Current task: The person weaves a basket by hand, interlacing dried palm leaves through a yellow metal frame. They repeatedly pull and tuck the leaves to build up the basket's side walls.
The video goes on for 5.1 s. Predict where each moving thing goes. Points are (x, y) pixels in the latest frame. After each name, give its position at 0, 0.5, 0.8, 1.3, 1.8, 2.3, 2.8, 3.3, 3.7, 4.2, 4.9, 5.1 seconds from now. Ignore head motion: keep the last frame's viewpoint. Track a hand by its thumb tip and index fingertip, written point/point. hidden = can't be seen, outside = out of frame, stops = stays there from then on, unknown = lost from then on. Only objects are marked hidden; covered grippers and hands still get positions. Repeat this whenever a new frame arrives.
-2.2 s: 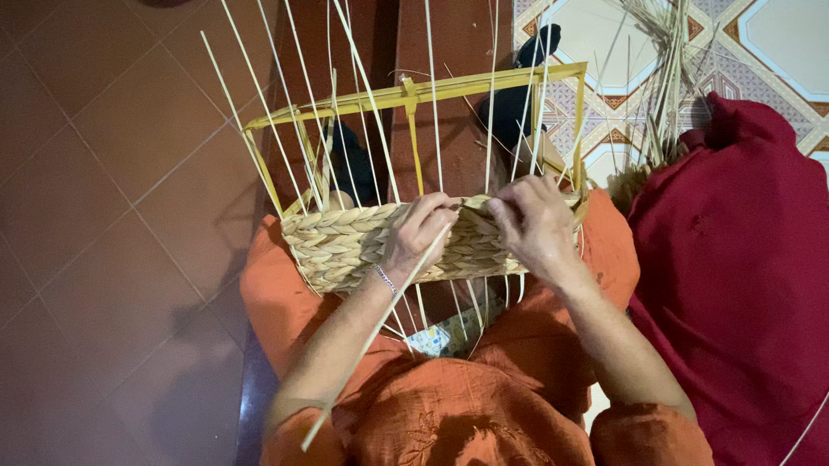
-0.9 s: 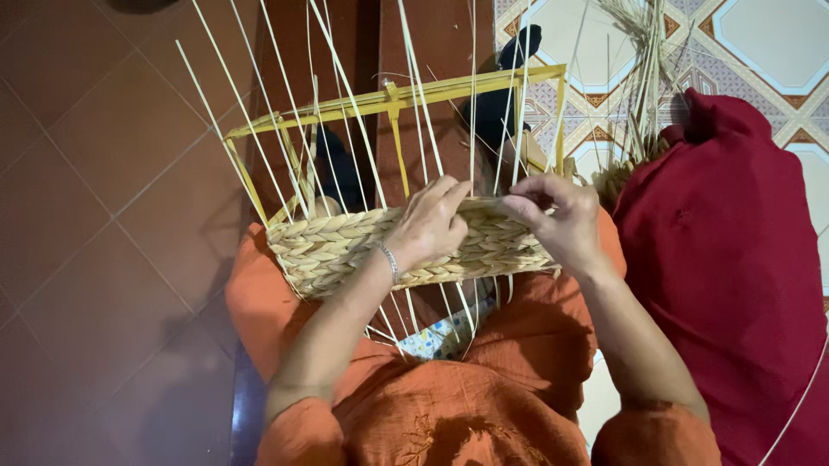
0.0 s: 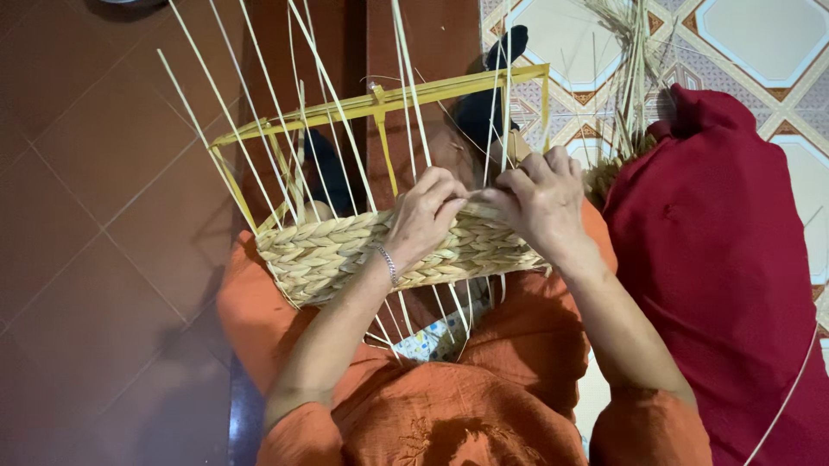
dark red cloth: (712, 259) (712, 259) (712, 259) (740, 268) (796, 306) (799, 286) stops
long golden dried leaf strand: hidden hidden hidden hidden hidden (654, 174) (538, 176) (580, 235) (580, 235) (546, 195) (607, 196) (612, 199)
left hand: (460, 202)/(458, 204) (462, 192)/(460, 186) (454, 200)/(457, 204) (452, 195)/(452, 192) (451, 199)/(450, 198) (452, 202)/(450, 202) (446, 209)/(447, 203) (453, 228)/(451, 225) (459, 198)/(455, 197) (452, 187)/(454, 182) (458, 228)/(480, 202) (482, 233)/(481, 216)
right hand: (492, 195)/(507, 184) (503, 211)/(520, 210) (595, 163)/(592, 165) (610, 204)/(610, 201) outside (651, 186)/(656, 188) (565, 184)/(567, 175) (479, 209)/(496, 201) (485, 214)/(497, 205) (621, 177)/(652, 164) (515, 203)/(513, 193) (511, 193)/(504, 182)

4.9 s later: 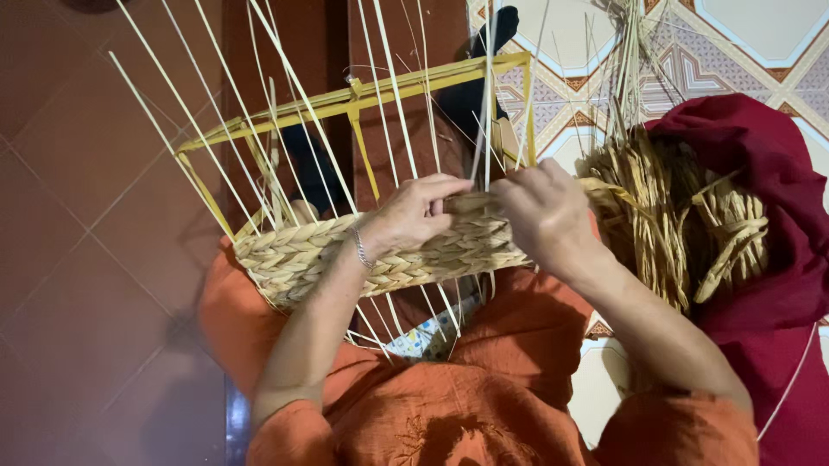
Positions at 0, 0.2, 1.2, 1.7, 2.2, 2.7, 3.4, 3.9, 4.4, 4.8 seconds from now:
woven basket on yellow metal frame: (352, 233) (353, 234) (364, 231) stops
long golden dried leaf strand: (596, 188) (601, 190) (487, 206) (498, 211) (509, 187) (506, 152) (524, 185) (601, 165) (531, 197) (523, 193)
left hand: (445, 223)/(467, 196) (469, 229)/(469, 210) (453, 181)/(448, 187) (451, 183)/(465, 170) (464, 205)/(480, 169) (473, 206)/(469, 200) (471, 179)/(479, 181) (471, 207)/(467, 207) (468, 177)/(452, 149) (479, 193)/(496, 173)
right hand: (501, 197)/(498, 188) (497, 188)/(489, 176) (487, 200)/(511, 199) (512, 222)/(520, 209) (520, 187)/(542, 177) (508, 170)/(500, 161) (556, 179)/(570, 187) (492, 183)/(518, 174) (529, 206)/(552, 187) (548, 205)/(556, 186)

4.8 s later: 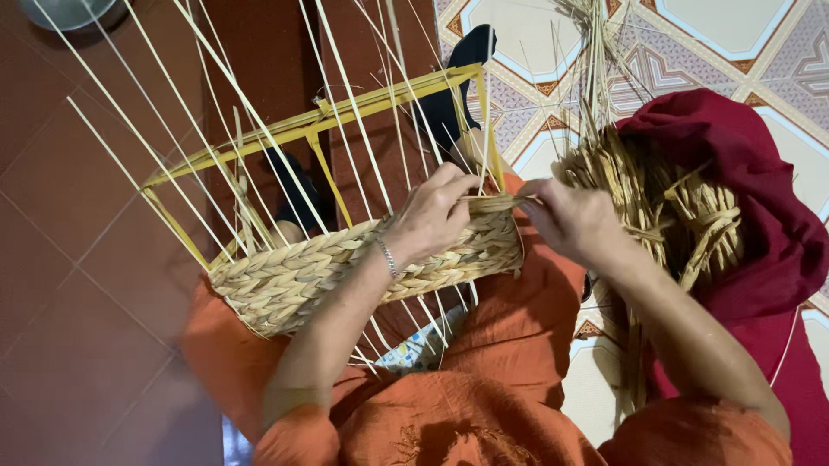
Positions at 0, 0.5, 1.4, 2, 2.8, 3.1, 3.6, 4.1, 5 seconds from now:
woven basket on yellow metal frame: (352, 243) (351, 247) (354, 243) (346, 242) (342, 247) (345, 248) (343, 248) (346, 247) (381, 233)
long golden dried leaf strand: (503, 203) (517, 214) (496, 211) (513, 213) (489, 122) (496, 153) (506, 157) (514, 146) (436, 148)
left hand: (460, 205)/(476, 185) (475, 211)/(476, 203) (471, 199)/(467, 201) (467, 186)/(478, 173) (476, 187)/(475, 164) (495, 204)/(482, 195) (510, 208)/(476, 227) (508, 195)/(507, 178) (424, 122)/(431, 131)
right hand: (526, 214)/(532, 195) (517, 179)/(518, 164) (495, 194)/(520, 186) (530, 226)/(537, 209) (503, 152)/(510, 143) (509, 204)/(501, 194) (498, 194)/(485, 179) (499, 193)/(496, 178) (520, 181)/(521, 182)

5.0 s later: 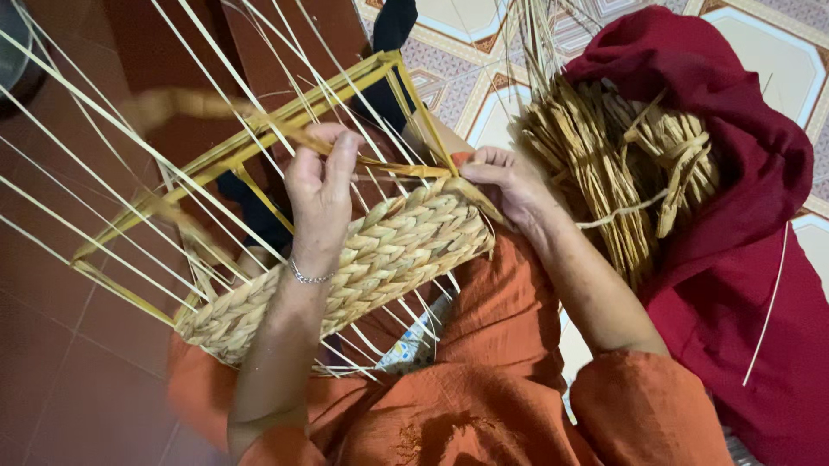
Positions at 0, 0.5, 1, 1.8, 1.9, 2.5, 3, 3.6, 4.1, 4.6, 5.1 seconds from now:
woven basket on yellow metal frame: (339, 252) (346, 257) (357, 252) (339, 258) (339, 259) (359, 262) (321, 268) (324, 266) (322, 263) (331, 270) (331, 264)
long golden dried leaf strand: (363, 160) (355, 200) (387, 202) (385, 204) (391, 203) (562, 133) (595, 130) (624, 112) (614, 108) (621, 111) (633, 108)
left hand: (342, 137)/(354, 144) (339, 206)/(354, 204) (318, 205)/(336, 200) (304, 219)/(316, 208) (297, 214)/(305, 203) (355, 225)/(356, 213) (442, 218)/(448, 205) (453, 190)/(458, 195) (452, 190)/(451, 176) (446, 247)/(456, 213) (435, 229)/(439, 217)
right hand: (468, 168)/(470, 168) (476, 172)/(473, 164) (509, 164)/(507, 166) (518, 181)/(511, 181) (535, 151)/(530, 159) (682, 83)/(654, 97) (588, 115)/(585, 135) (492, 188)/(479, 176) (486, 153)/(511, 151) (510, 158)/(534, 147) (525, 158)/(545, 144)

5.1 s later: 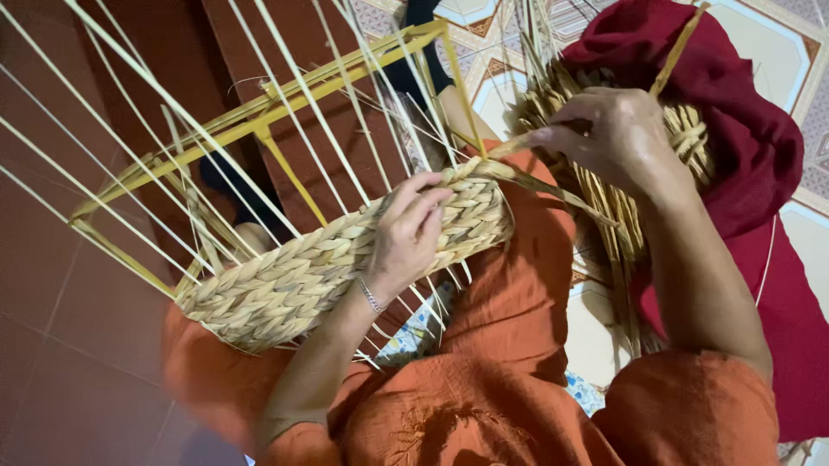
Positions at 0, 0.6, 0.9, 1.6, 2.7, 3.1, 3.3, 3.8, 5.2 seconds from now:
woven basket on yellow metal frame: (332, 243) (350, 232) (348, 234) (347, 229) (334, 235) (324, 241) stops
long golden dried leaf strand: (658, 84) (622, 131) (622, 131) (622, 131) (601, 79) (558, 64) stops
left hand: (441, 209)/(446, 196) (444, 198)/(452, 187) (427, 207)/(437, 198) (206, 237)/(163, 228) (307, 227)/(299, 217) (455, 170)/(460, 164) (470, 165)/(460, 160) (477, 163)/(462, 161) (456, 152)/(459, 148)
right hand: (537, 136)/(559, 122) (518, 220)/(510, 185) (518, 216)/(513, 209) (519, 225)/(498, 177) (489, 139)/(487, 142) (474, 163)/(476, 172) (462, 174)/(467, 175) (473, 168)/(460, 170) (475, 174)/(468, 168)

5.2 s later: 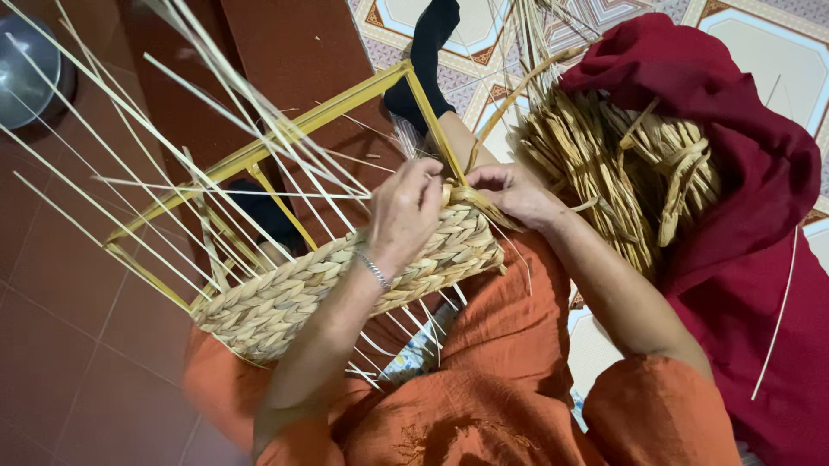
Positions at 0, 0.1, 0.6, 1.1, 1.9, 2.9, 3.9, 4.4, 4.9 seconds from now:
long golden dried leaf strand: (516, 93) (516, 93) (516, 93) (516, 93) (516, 93) (562, 159) (596, 189) (487, 208) (489, 205)
left hand: (438, 178)/(441, 174) (435, 181)/(436, 178) (454, 178)/(437, 191) (449, 198)/(430, 196) (437, 224)/(432, 208) (412, 225)/(408, 213) (441, 198)/(437, 205) (433, 202)/(427, 199) (436, 189)/(409, 164)
right hand: (466, 195)/(459, 190) (465, 189)/(458, 185) (465, 180)/(461, 179) (477, 180)/(456, 180) (450, 171)/(433, 166) (571, 158)/(634, 149) (711, 210)/(723, 192) (477, 181)/(489, 173) (489, 219)/(503, 193)

